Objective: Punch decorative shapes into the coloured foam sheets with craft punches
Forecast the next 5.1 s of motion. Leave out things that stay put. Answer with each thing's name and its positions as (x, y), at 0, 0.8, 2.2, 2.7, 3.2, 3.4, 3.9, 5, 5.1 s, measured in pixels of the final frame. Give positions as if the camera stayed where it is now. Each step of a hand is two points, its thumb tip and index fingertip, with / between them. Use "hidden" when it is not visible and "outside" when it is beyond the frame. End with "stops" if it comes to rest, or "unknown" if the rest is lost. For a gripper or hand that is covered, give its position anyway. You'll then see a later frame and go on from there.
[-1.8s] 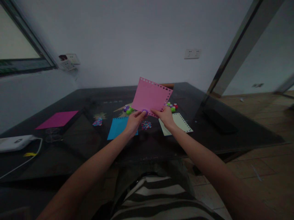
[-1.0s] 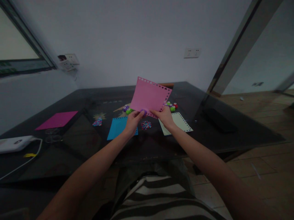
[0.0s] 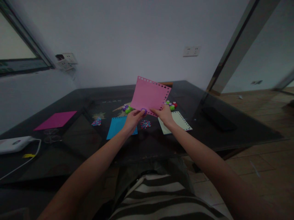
light pink foam sheet: (150, 95) (150, 95) (149, 99) (145, 102) (145, 100) (143, 96) (144, 106) (147, 114) (148, 114)
purple craft punch: (144, 111) (144, 111) (142, 112) (143, 113) (143, 110) (142, 110) (145, 112) (159, 111) (158, 113)
left hand: (146, 111)/(146, 111) (148, 114)/(147, 111) (141, 110)/(146, 114) (143, 111)/(146, 115) (146, 112)/(145, 113) (146, 113)/(144, 111) (149, 118)/(148, 111) (143, 113)/(142, 108) (143, 113)/(142, 108)
right hand: (150, 108)/(151, 104) (150, 108)/(151, 105) (157, 98)/(147, 106) (149, 106)/(149, 108) (159, 97)/(157, 102) (157, 100)/(157, 102) (144, 113)/(147, 111) (155, 114)/(156, 109) (155, 115)/(155, 110)

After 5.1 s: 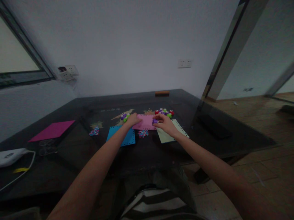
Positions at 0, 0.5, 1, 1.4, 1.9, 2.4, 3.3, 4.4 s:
light pink foam sheet: (146, 122) (145, 121) (144, 112) (148, 111) (159, 114) (172, 127) stops
purple craft punch: (155, 122) (153, 139) (154, 138) hidden hidden hidden hidden hidden
left hand: (141, 121)/(140, 117) (140, 120)/(138, 112) (139, 110)/(138, 109) (142, 109)/(141, 108) (152, 113)/(151, 111) (154, 125)/(156, 123) (163, 135)/(161, 128) (165, 137)/(164, 129)
right hand: (153, 124)/(153, 119) (153, 142)/(149, 137) (153, 142)/(149, 136) (162, 123)/(161, 121) (168, 113)/(171, 116) (179, 121)/(180, 123) (176, 123)/(178, 126) (176, 123)/(179, 125)

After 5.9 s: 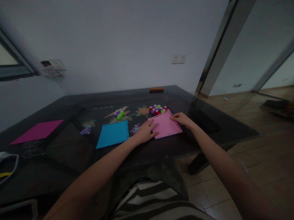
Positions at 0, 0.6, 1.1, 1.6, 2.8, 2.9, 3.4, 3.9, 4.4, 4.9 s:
purple craft punch: hidden hidden hidden (177, 114) (165, 111) stops
left hand: (158, 133)/(158, 124) (158, 133)/(158, 125) (158, 133)/(158, 125) (158, 131)/(158, 124) (158, 131)/(160, 126) (158, 130)/(160, 126) (157, 130)/(160, 126) (140, 113)/(143, 111) (109, 120)/(110, 120) (110, 131)/(111, 123)
right hand: (170, 118)/(171, 121) (173, 119)/(174, 120) (173, 119)/(174, 120) (174, 115)/(175, 111) (163, 112)/(165, 111) (163, 112)/(164, 110) (167, 113)/(166, 110) (167, 106)/(166, 106) (136, 106)/(134, 106) (123, 130)/(124, 122)

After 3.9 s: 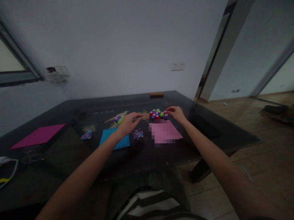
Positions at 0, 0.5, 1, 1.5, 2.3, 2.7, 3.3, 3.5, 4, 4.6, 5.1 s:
blue foam sheet: (115, 139) (115, 139) (115, 139) (114, 138) (114, 138) (114, 137) (114, 134) (113, 131) (141, 109) (144, 114) (145, 111)
left hand: (141, 118)/(144, 117) (110, 125)/(111, 125) (111, 136)/(112, 128) (112, 136)/(112, 128) (110, 135)/(111, 128) (108, 130)/(107, 125) (105, 128)/(101, 130) (105, 123)/(103, 125) (131, 118)/(130, 120) (136, 121)/(136, 125) (114, 116)/(117, 114)
right hand: (167, 112)/(166, 111) (137, 112)/(135, 112) (124, 135)/(124, 127) (124, 135)/(124, 125) (124, 135)/(124, 124) (124, 135)/(124, 124) (124, 127)/(124, 122) (123, 126)/(125, 127) (149, 110)/(150, 113) (149, 122)/(150, 119) (149, 119)/(149, 118)

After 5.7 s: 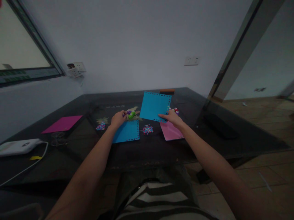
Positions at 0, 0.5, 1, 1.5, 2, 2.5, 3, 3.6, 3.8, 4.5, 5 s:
blue foam sheet: (155, 107) (154, 107) (155, 106) (157, 103) (158, 102) (157, 101) (156, 102) stops
purple craft punch: (125, 114) (123, 116) (131, 108) (141, 114) (147, 117) stops
left hand: (126, 116)/(126, 114) (125, 117)/(124, 115) (134, 112)/(133, 107) (142, 113)/(142, 112) (149, 117)/(149, 117) (150, 119)/(149, 117) (150, 117)/(148, 117) stops

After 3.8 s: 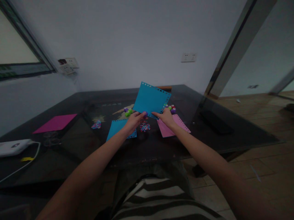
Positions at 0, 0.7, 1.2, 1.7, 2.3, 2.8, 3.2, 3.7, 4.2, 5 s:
left hand: (146, 113)/(145, 115) (146, 113)/(145, 115) (145, 113)/(145, 115) (145, 113)/(144, 115) (145, 113)/(144, 116) (145, 113)/(145, 117) (145, 113)/(145, 116) (146, 114)/(146, 116) (148, 116)/(148, 116) (148, 119)/(148, 119)

